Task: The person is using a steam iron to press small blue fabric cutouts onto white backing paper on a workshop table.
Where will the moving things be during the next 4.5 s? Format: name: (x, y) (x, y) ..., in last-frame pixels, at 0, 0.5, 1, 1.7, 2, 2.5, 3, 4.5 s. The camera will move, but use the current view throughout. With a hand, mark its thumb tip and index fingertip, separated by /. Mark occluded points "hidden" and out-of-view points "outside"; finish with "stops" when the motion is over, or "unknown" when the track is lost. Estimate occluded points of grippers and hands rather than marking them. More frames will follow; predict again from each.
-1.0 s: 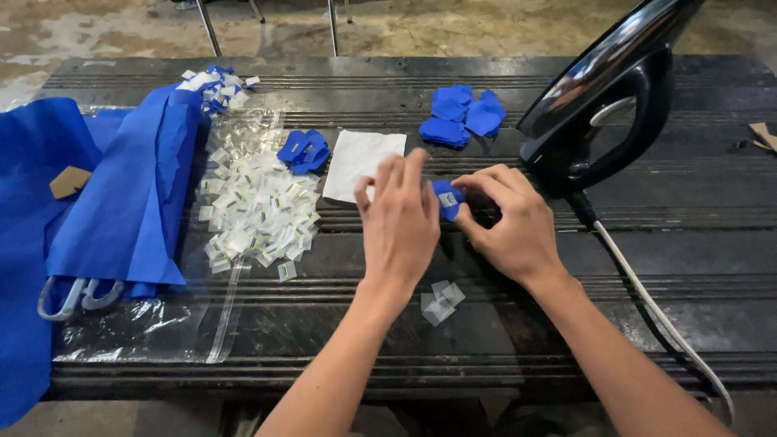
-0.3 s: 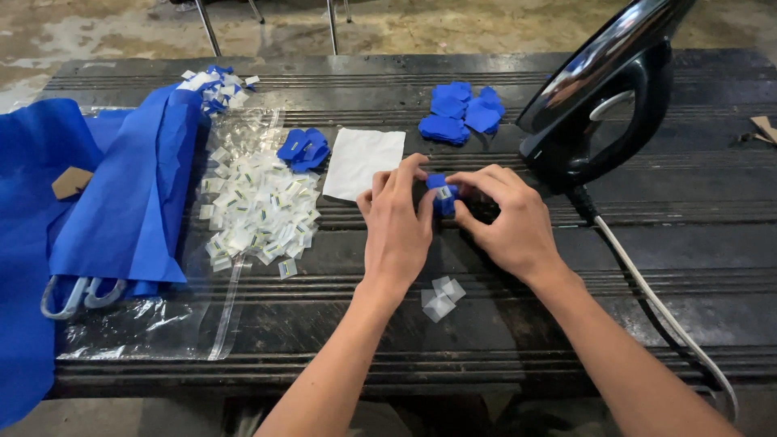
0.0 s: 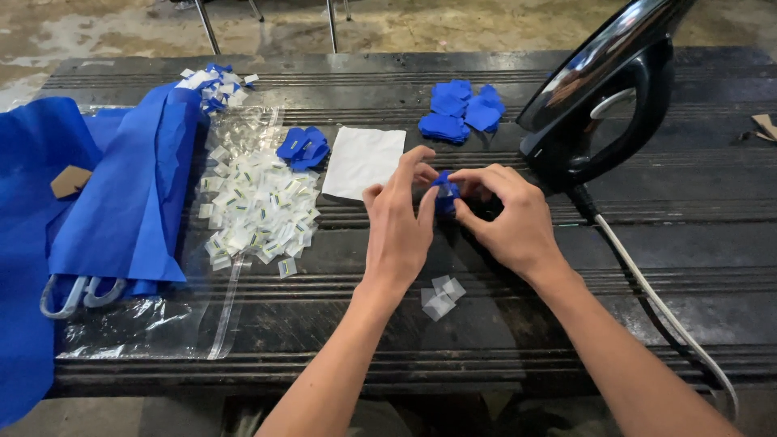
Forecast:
small translucent label backing film: (444, 191) (444, 194) (446, 194) (444, 198) (446, 206) (457, 229) (455, 274) (446, 292)
left hand: (432, 190)/(433, 155) (438, 191)/(419, 151) (436, 187)/(422, 150) (429, 183)/(417, 154) (429, 183)/(415, 154) (430, 187)/(419, 157) stops
right hand: (448, 200)/(452, 179) (448, 203)/(452, 182) (448, 197)/(448, 177) (446, 205)/(449, 192) (452, 216)/(455, 206) (461, 233)/(456, 227) (463, 264)/(447, 261) (492, 182)/(494, 191)

